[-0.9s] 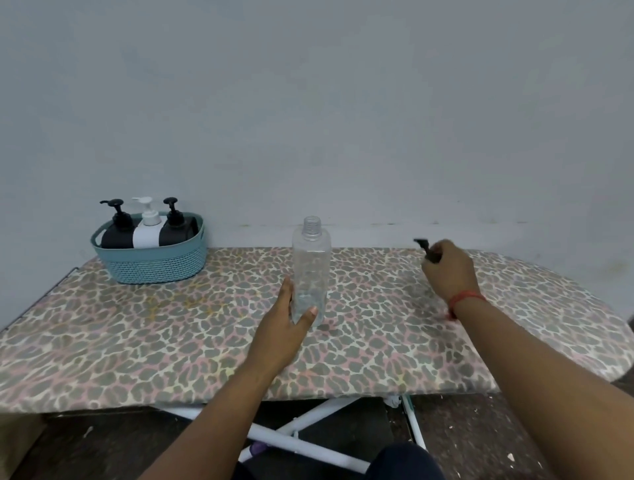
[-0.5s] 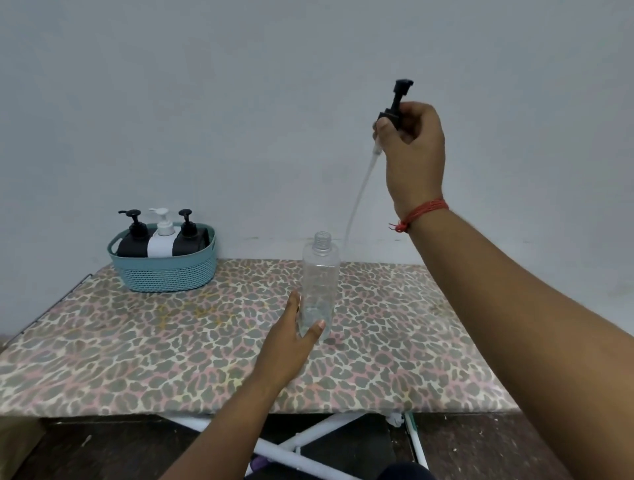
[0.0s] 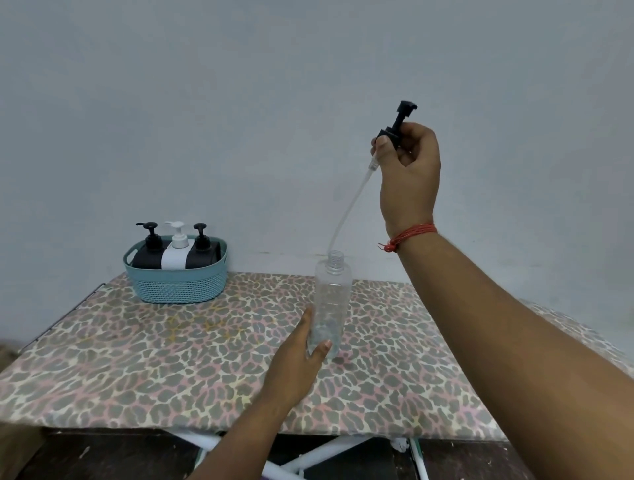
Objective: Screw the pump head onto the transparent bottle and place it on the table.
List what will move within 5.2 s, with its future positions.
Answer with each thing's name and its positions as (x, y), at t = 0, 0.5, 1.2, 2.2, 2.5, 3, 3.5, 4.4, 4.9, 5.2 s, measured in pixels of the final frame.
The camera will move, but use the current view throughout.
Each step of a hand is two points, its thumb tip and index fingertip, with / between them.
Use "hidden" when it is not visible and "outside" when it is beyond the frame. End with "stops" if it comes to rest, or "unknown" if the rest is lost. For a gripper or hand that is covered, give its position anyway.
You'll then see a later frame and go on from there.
black pump head with tube: (392, 134) (398, 124) (344, 225) (335, 251) (336, 251) (338, 251) (330, 251) (334, 252) stops
left hand: (329, 339)/(310, 302) (328, 339)/(311, 302) (328, 338)/(309, 302) (352, 328)/(323, 292) (352, 329)/(319, 293) stops
right hand: (385, 141)/(395, 131) (392, 130)/(403, 120) (337, 233)/(347, 219) (320, 262)/(338, 244) (331, 263)/(338, 243) (327, 261)/(338, 245) (321, 257)/(336, 244) (324, 257)/(337, 248) (335, 252)/(337, 244) (331, 253)/(331, 249)

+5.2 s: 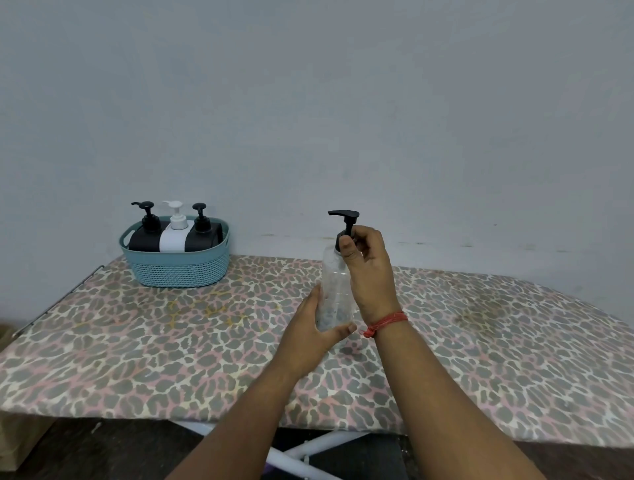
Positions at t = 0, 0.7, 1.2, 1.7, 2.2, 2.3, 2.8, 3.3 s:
transparent plastic bottle: (336, 289) (336, 289) (338, 288) (338, 289) (287, 260) (277, 249) (270, 236) (269, 237)
black pump head with tube: (346, 236) (346, 236) (349, 234) (345, 235) (291, 206) (281, 196) (271, 191) (271, 191)
left hand: (360, 320)/(324, 279) (361, 319)/(328, 279) (362, 319)/(325, 278) (351, 321)/(325, 280) (275, 289)/(280, 263) (260, 277)/(267, 254) (260, 260)/(262, 237) (262, 264)/(257, 239)
right hand: (341, 236)/(341, 231) (347, 234)/(336, 234) (347, 233)/(341, 232) (339, 319)/(352, 295) (278, 285)/(287, 262) (269, 279)/(275, 253) (268, 270)/(283, 246) (271, 273)/(282, 248)

